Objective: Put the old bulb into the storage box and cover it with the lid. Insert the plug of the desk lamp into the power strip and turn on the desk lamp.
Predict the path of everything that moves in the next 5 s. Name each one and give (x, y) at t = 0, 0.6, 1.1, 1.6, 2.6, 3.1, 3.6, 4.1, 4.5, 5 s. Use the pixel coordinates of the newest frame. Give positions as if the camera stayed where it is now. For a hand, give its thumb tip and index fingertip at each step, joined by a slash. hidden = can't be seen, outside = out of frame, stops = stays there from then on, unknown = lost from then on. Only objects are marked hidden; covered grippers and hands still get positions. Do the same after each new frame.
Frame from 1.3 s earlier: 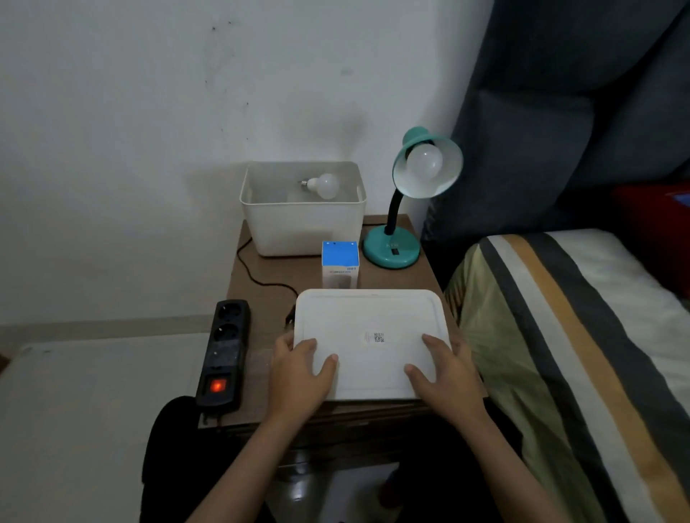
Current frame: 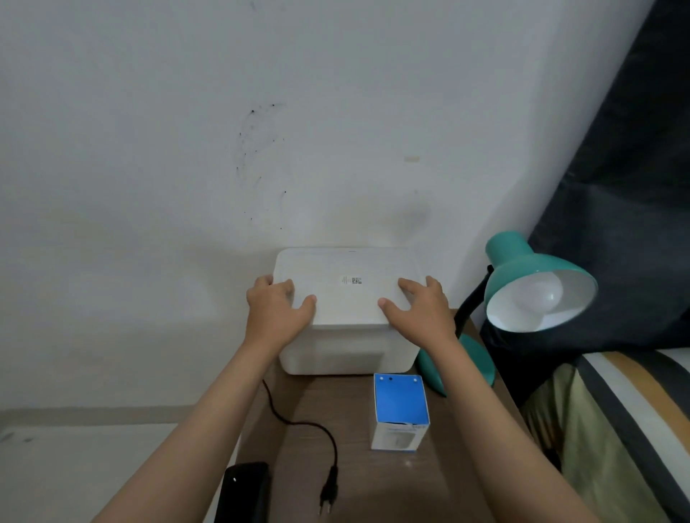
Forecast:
black lamp plug: (329, 491) (329, 491) (329, 491) (329, 491) (333, 478) (330, 496) (291, 519) (263, 486) (240, 489) (239, 489)
left hand: (312, 294)/(293, 295) (314, 291)/(297, 300) (316, 293)/(294, 300) (314, 289)/(293, 288) outside/(233, 502) outside stops
right hand: (382, 297)/(403, 277) (381, 292)/(405, 273) (383, 292)/(406, 275) (386, 290)/(407, 275) (318, 483)/(325, 455) (327, 509)/(322, 495) (278, 517)/(289, 489) (257, 486)/(266, 464) (234, 484)/(247, 479) (231, 497)/(243, 488)

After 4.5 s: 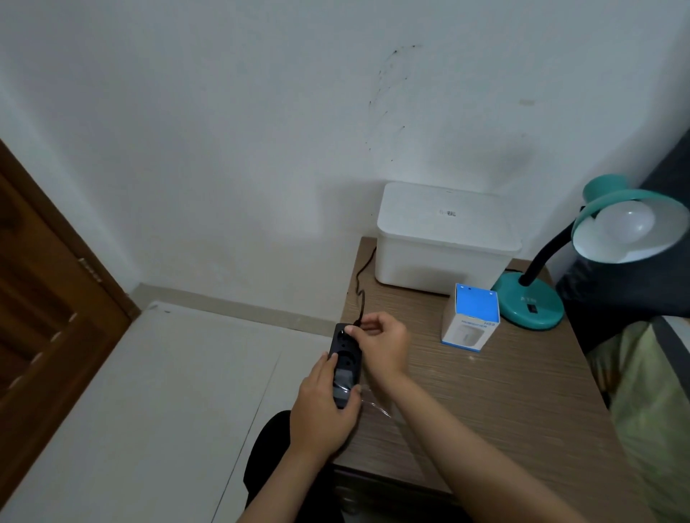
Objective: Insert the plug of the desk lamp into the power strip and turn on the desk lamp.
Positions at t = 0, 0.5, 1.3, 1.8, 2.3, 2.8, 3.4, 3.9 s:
left hand: (359, 385)/(335, 349) (361, 387)/(337, 351) (507, 415)/(502, 386) (525, 339)/(505, 304) (525, 343)/(510, 303) stops
right hand: (347, 327)/(357, 324) (340, 340)/(351, 333) (533, 378)/(534, 370) (538, 320)/(536, 306) (537, 321)/(530, 315) (540, 318)/(531, 311) stops

